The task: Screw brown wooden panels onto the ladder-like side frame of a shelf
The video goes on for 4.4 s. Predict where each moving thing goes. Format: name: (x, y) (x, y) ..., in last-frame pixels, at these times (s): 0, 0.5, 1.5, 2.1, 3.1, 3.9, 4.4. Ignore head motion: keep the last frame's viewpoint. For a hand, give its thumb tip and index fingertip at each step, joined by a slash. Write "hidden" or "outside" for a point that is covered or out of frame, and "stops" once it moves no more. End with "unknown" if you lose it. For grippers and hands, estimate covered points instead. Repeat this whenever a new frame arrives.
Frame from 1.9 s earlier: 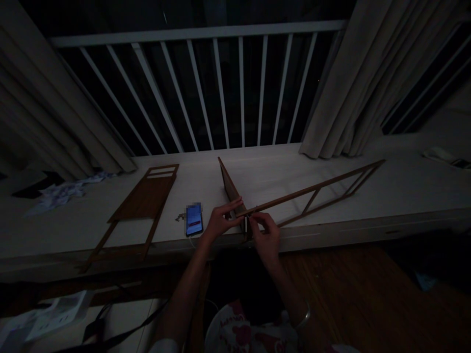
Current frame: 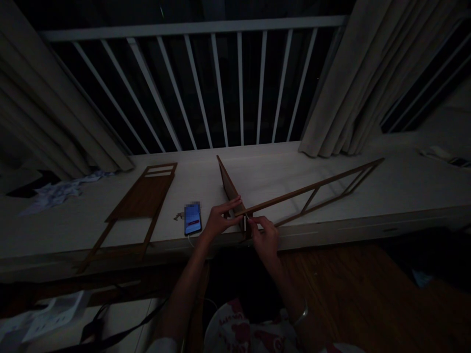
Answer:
small metal hex key: (245, 223) (245, 223) (246, 222) (245, 223) (245, 220) (256, 246) (248, 246)
right hand: (252, 222)/(249, 223) (251, 222)/(248, 222) (252, 220)/(251, 221) (251, 221)/(247, 225) (250, 221)/(243, 224) (258, 246)/(253, 253) (249, 244)/(246, 250)

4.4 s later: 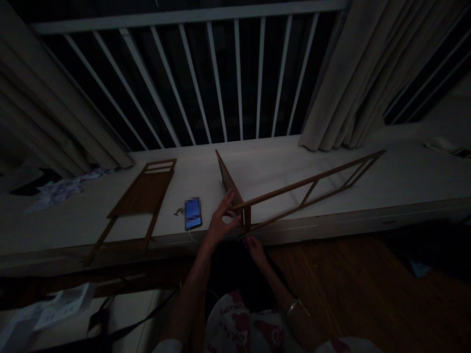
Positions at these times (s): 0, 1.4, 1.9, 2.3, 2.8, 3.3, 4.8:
left hand: (238, 217)/(234, 195) (241, 234)/(242, 233) stops

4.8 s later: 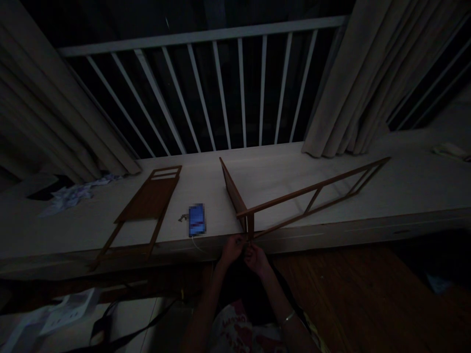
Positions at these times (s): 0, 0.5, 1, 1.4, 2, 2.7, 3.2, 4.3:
small metal hex key: (247, 247) (248, 247) hidden hidden hidden (243, 261) (247, 261) (245, 214)
left hand: (244, 242)/(245, 241) (244, 242)/(246, 241) (244, 241)/(244, 238) (240, 245)/(237, 235) (252, 273)/(252, 278) (248, 247)/(250, 252) (246, 242)/(247, 246) (239, 209)/(239, 211)
right hand: (250, 244)/(251, 247) (248, 246)/(254, 247) (255, 258)/(259, 267) (258, 268)/(258, 277) (255, 272)/(256, 283) (250, 257)/(248, 270) (249, 248)/(247, 256) (249, 218)/(243, 220)

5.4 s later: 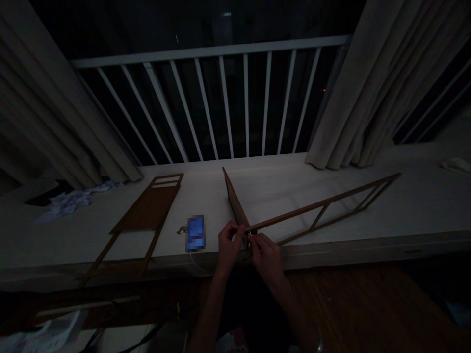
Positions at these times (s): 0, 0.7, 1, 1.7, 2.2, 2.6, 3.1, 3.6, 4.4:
small metal hex key: (249, 237) (250, 241) (249, 243) (246, 246) (245, 252) (247, 257) (248, 259) (245, 257) (235, 254)
left hand: (244, 228)/(240, 234) (244, 228)/(241, 234) (244, 230)/(244, 233) (246, 234)/(246, 233) (244, 236)/(244, 235) (245, 238)/(245, 236) (242, 238)/(242, 234) (240, 238)/(240, 235) (235, 235)/(236, 232)
right hand: (253, 241)/(247, 241) (254, 240)/(247, 241) (254, 240)/(247, 240) (253, 239)/(247, 245) (251, 240)/(246, 246) (253, 242)/(247, 249) (248, 243)/(243, 249) (246, 241)/(242, 250) (242, 238)/(238, 243)

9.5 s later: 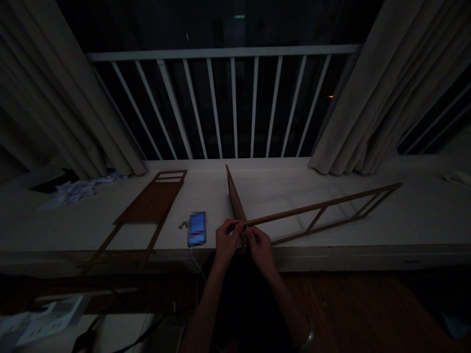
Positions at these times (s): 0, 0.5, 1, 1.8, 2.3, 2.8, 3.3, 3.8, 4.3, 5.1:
small metal hex key: (244, 241) (245, 241) (244, 241) (245, 242) (246, 243) (245, 243) (245, 240) (246, 237) (246, 238) (236, 249)
left hand: (243, 225)/(242, 224) (242, 225)/(242, 224) (243, 226)/(242, 223) (242, 225)/(242, 224) (243, 226)/(243, 224) (243, 226)/(242, 225) (243, 226)/(242, 226) (243, 226)/(243, 225) (243, 226)/(244, 226) (233, 250)/(230, 244)
right hand: (249, 230)/(244, 238) (248, 229)/(243, 236) (249, 232)/(243, 235) (249, 232)/(244, 237) (252, 232)/(245, 238) (250, 233)/(244, 238) (248, 228)/(242, 233) (252, 240)/(248, 249) (262, 273)/(260, 285) (259, 265)/(256, 262)

